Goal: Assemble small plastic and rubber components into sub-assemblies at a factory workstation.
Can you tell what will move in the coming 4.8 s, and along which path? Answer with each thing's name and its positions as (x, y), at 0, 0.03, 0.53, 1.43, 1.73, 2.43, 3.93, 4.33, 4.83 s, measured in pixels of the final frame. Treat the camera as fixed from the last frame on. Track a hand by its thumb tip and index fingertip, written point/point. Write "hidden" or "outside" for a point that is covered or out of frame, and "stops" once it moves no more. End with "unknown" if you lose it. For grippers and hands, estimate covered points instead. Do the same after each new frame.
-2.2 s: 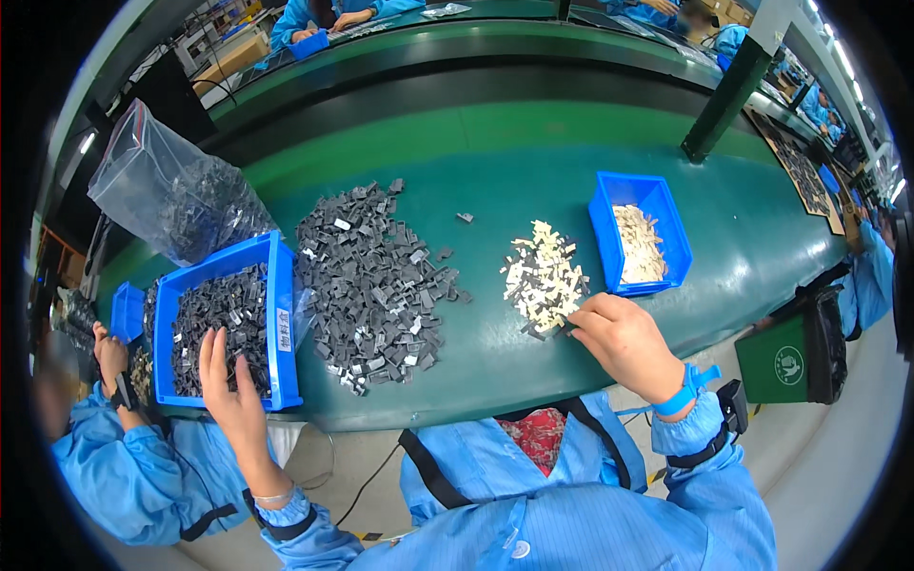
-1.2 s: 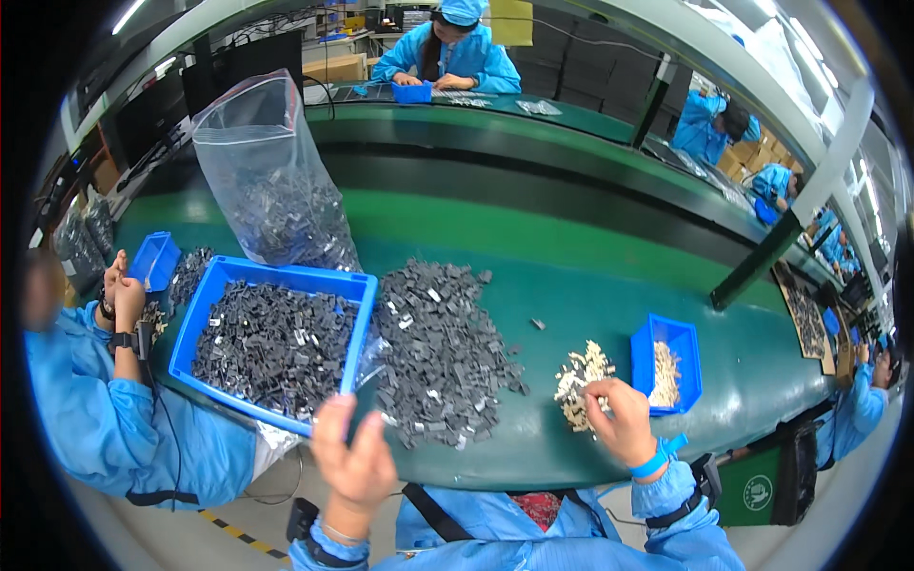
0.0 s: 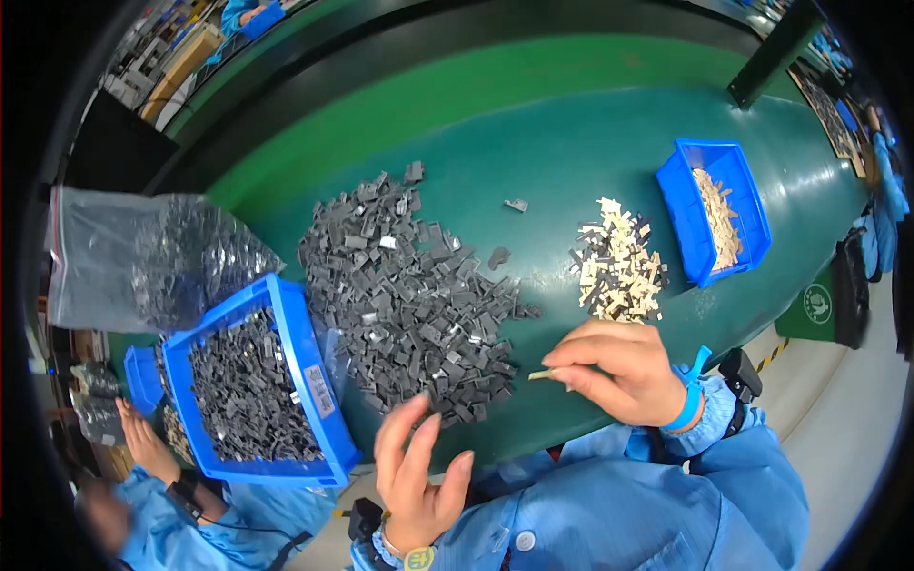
small black adhesive film piece with cream backing: (541, 375) (541, 383) (563, 409) (612, 396) (627, 391) (591, 354) (610, 389) (619, 407) (636, 290)
left hand: (461, 447)/(426, 414) (475, 447)/(445, 410) (564, 423)/(572, 404) (581, 405)/(584, 400) (615, 402)/(620, 396) (589, 366)/(589, 344) (595, 410)/(618, 411) (598, 431)/(624, 428) (543, 341)/(542, 305)
right hand: (566, 369)/(561, 355) (561, 379)/(553, 365) (580, 410)/(572, 398) (615, 416)/(627, 405) (672, 357)/(676, 348) (612, 356)/(597, 354) (741, 263)/(743, 254) (647, 396)/(642, 383) (648, 297)/(650, 291)

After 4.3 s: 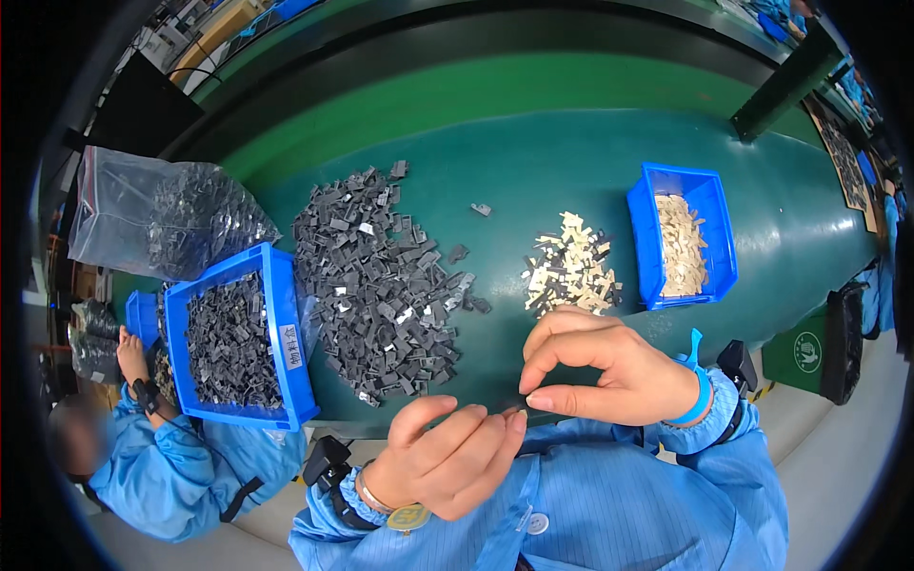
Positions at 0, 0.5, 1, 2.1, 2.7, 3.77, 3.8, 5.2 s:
small black adhesive film piece with cream backing: (516, 405) (555, 302) (556, 305) (522, 330) (504, 327) (500, 334) (500, 334) (505, 363)
dark grey plastic housing: (478, 304) (478, 300) (488, 300) (494, 332) (482, 341) (489, 349) (489, 349) (498, 364)
left hand: (499, 426)/(516, 426) (473, 336)/(472, 302) (477, 316)/(478, 300) (481, 349)/(495, 315) (467, 349)/(476, 321) (489, 369)/(491, 331) (490, 370)/(491, 332) (489, 377)/(500, 350)
right hand: (540, 400)/(539, 388) (565, 310)/(569, 305) (562, 313)/(568, 301) (519, 349)/(524, 324) (517, 342)/(516, 332) (508, 351)/(513, 346) (507, 352)/(514, 347) (518, 360)/(515, 360)

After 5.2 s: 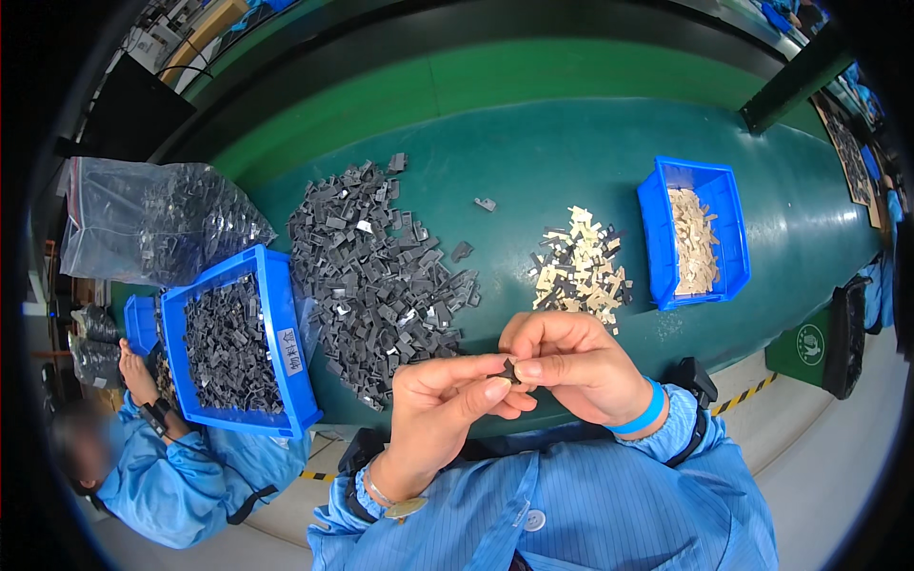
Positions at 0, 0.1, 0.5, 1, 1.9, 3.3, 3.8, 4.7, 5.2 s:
left hand: (498, 385)/(509, 357) (505, 392)/(509, 355) (511, 402)/(524, 359) (480, 381)/(504, 356) (219, 356)/(187, 329) (511, 387)/(518, 374) (496, 377)/(506, 359) (497, 381)/(498, 359) (494, 379)/(494, 356)
right hand: (528, 369)/(525, 369) (525, 376)/(522, 374) (515, 396)/(516, 391) (502, 388)/(520, 378) (566, 310)/(559, 289) (531, 385)/(529, 372) (530, 368)/(515, 357) (524, 376)/(514, 370) (514, 367)/(501, 365)

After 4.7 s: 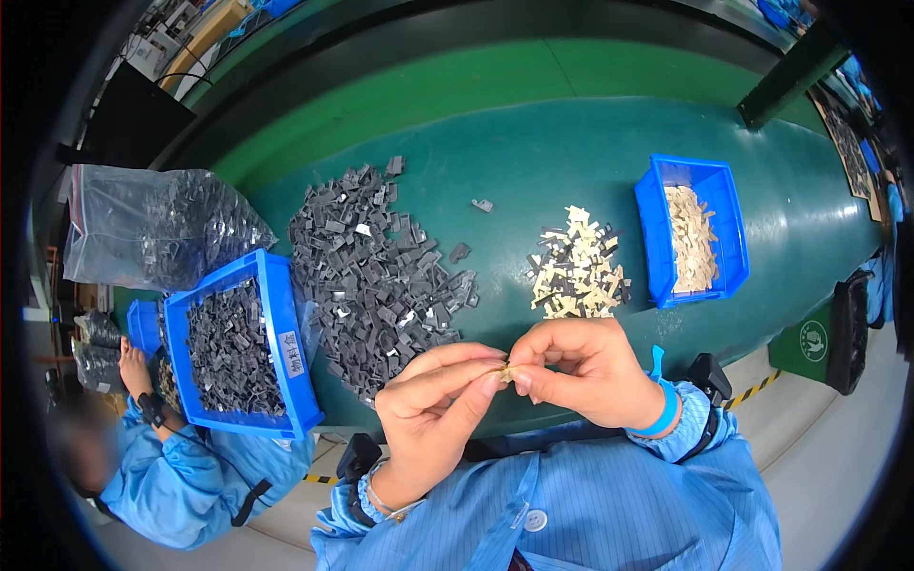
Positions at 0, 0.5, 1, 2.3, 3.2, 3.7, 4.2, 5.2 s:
small black adhesive film piece with cream backing: (506, 373) (499, 362) (480, 354) (482, 376) (527, 382) (545, 295) (536, 311) (515, 345)
dark grey plastic housing: (473, 301) (473, 301) (473, 301) (473, 301) (473, 301) (492, 324) (516, 352) (503, 365)
left hand: (494, 381)/(495, 360) (491, 379)/(491, 357) (474, 364)/(479, 347) (481, 389)/(473, 379) (518, 390)/(488, 353) (475, 303)/(466, 294) (495, 356)/(497, 334) (501, 383)/(497, 350)
right hand: (520, 376)/(511, 371) (511, 367)/(498, 365) (594, 336)/(587, 327) (732, 221)/(734, 222) (543, 377)/(548, 369) (561, 307)/(561, 300) (519, 370)/(533, 326) (528, 359)/(525, 350)

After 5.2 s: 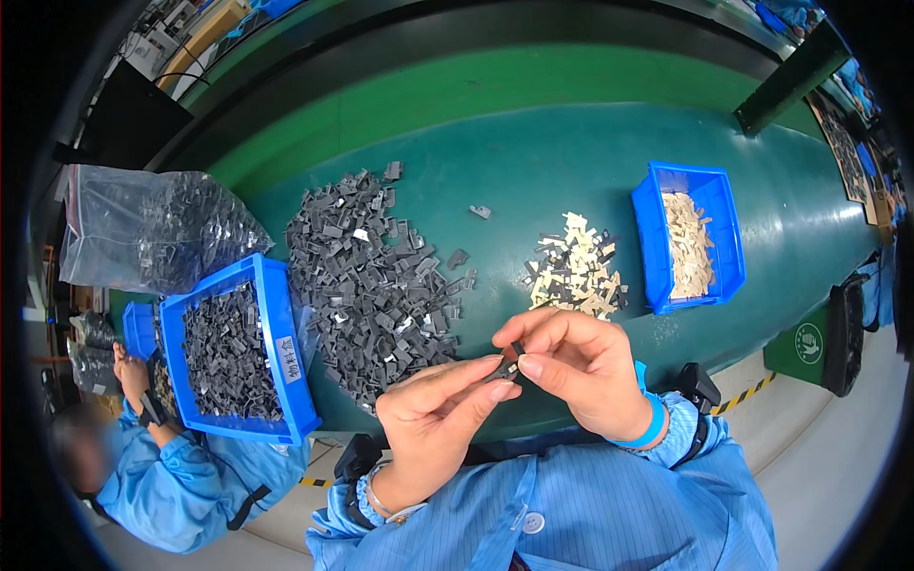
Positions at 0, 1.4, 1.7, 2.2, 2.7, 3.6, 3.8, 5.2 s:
small black adhesive film piece with cream backing: (514, 351) (512, 358) (516, 375) hidden hidden hidden hidden hidden
dark grey plastic housing: (503, 371) (502, 375) (508, 379) (514, 386) (515, 376) hidden hidden hidden
left hand: (499, 388)/(496, 356) (501, 392)/(501, 363) (496, 394)/(501, 365) (513, 396)/(514, 347) (490, 387)/(511, 365) (214, 368)/(181, 346) (361, 368)/(340, 327) (506, 359)/(523, 353)
right hand: (527, 364)/(524, 356) (513, 373)/(529, 358) (521, 383)/(527, 373) (522, 382)/(530, 379) (525, 374)/(526, 372) (565, 318)/(556, 303) (557, 307)/(551, 298) (542, 371)/(545, 343)

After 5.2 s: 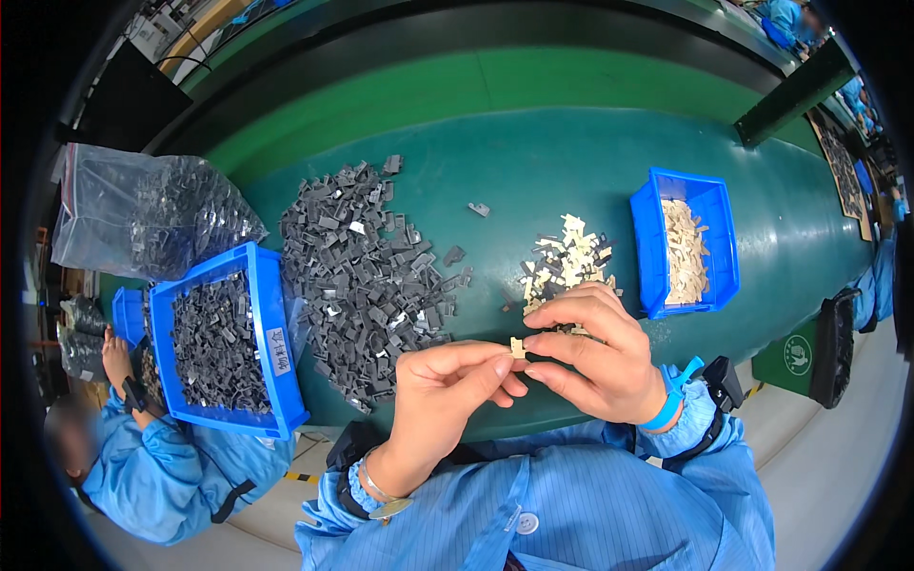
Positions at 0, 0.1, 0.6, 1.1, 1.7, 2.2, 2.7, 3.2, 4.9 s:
small black adhesive film piece with cream backing: (517, 347) (517, 354) (521, 369) (509, 352) (506, 363) (506, 359) (504, 359) (470, 343) (538, 409)
cream backing paper strip: hidden hidden hidden (512, 365) (509, 378) (507, 375) (505, 377) (545, 343) (639, 292)
left hand: (501, 359)/(518, 353) (505, 366)/(518, 357) (508, 382)/(518, 373) (498, 368)/(504, 349) (500, 377)/(500, 349) (499, 373)/(501, 349) (496, 369)/(497, 349) (463, 360)/(472, 342) (512, 433)/(534, 427)
right hand: (537, 371)/(541, 344) (534, 370)/(538, 348) (540, 360)/(541, 355) (531, 362)/(515, 354) (525, 372)/(513, 367) (519, 363)/(504, 358) (520, 363)/(504, 361) (574, 334)/(563, 330) (560, 406)/(558, 398)

